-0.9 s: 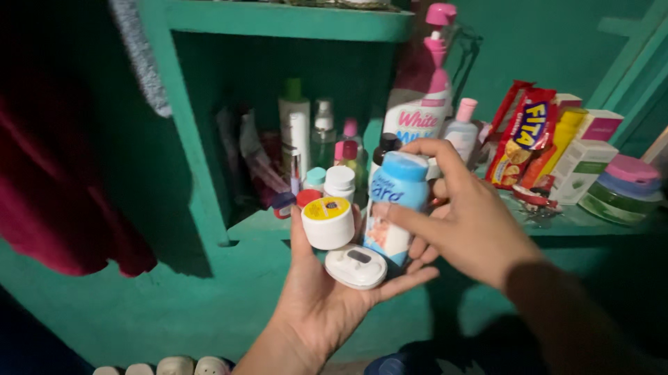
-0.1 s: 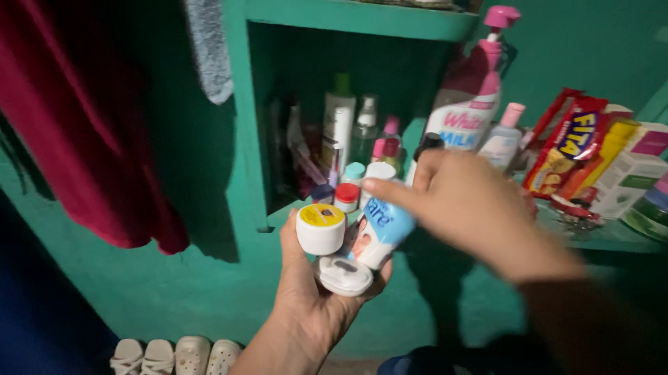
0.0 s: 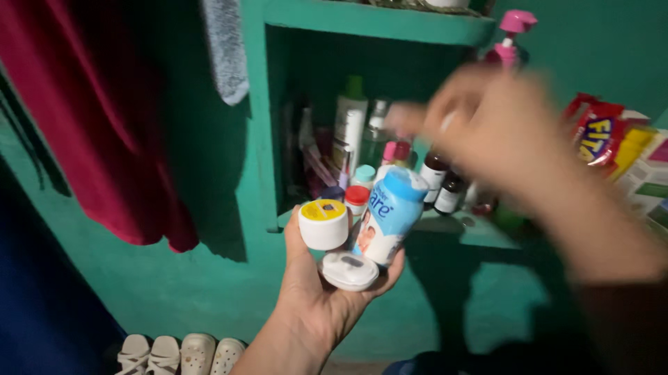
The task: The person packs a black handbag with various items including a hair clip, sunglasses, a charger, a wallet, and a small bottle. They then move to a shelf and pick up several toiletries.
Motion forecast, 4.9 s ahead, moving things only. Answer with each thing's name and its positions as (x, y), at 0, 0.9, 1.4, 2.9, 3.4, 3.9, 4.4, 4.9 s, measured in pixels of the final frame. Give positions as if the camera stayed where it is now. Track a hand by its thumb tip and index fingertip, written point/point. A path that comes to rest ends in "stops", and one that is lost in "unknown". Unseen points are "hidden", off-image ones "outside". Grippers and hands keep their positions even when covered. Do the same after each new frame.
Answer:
white jar with yellow label: (324, 224) (305, 219) (303, 223) (246, 240) (241, 239) (248, 235) (256, 235) (288, 228)
white earbud case: (349, 270) (332, 275) (334, 273) (280, 283) (275, 281) (281, 276) (286, 276) (314, 271)
blue baby powder bottle: (389, 216) (372, 203) (366, 201) (298, 214) (294, 214) (299, 210) (306, 212) (337, 210)
gold metal watch: hidden outside (402, 211) (331, 246) (324, 246) (329, 244) (334, 244) (364, 245)
small jar with navy lid: (332, 195) (332, 195) (332, 195) (332, 195) (332, 195) (331, 194) (339, 200) (436, 219)
left hand: (299, 207)/(361, 208) (290, 200)/(351, 207) (298, 203)/(343, 202) (238, 220)/(278, 219) (230, 220)/(270, 223) (240, 216)/(277, 217) (247, 217)/(284, 218) (281, 211)/(314, 217)
right hand: (396, 131)/(437, 133) (402, 29)/(429, 14) (406, 211)/(395, 223) (350, 205)/(355, 183) (349, 210)/(354, 184) (345, 210)/(335, 187) (346, 211)/(335, 186) (421, 222)/(425, 217)

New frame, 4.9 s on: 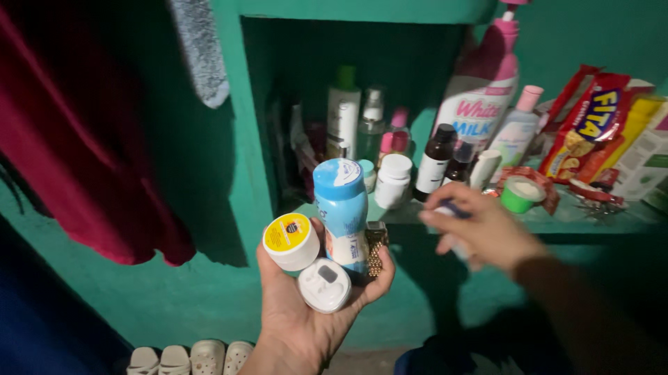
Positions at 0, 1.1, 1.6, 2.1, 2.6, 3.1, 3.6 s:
white jar with yellow label: (291, 242) (339, 217) (354, 220) (296, 240) outside hidden hidden
white earbud case: (325, 285) (372, 259) (385, 263) (334, 284) outside outside hidden
blue baby powder bottle: (342, 216) (390, 192) (406, 199) (348, 210) (61, 339) hidden hidden
gold metal watch: (376, 251) (422, 228) (436, 237) (384, 245) (141, 360) outside hidden
small jar with red lid: hidden hidden hidden (498, 198) (280, 253) outside outside
baby cologne bottle with pink cap: (515, 133) (508, 126) (585, 96) (456, 192) (173, 291) outside hidden
left hand: (282, 223)/(319, 227) (330, 199)/(376, 198) (346, 201)/(391, 202) (289, 224)/(330, 224) outside/(38, 368) unknown
right hand: (430, 215)/(432, 208) (491, 150)/(512, 135) (566, 116)/(602, 103) (447, 192)/(456, 179) (209, 279)/(233, 244) outside outside

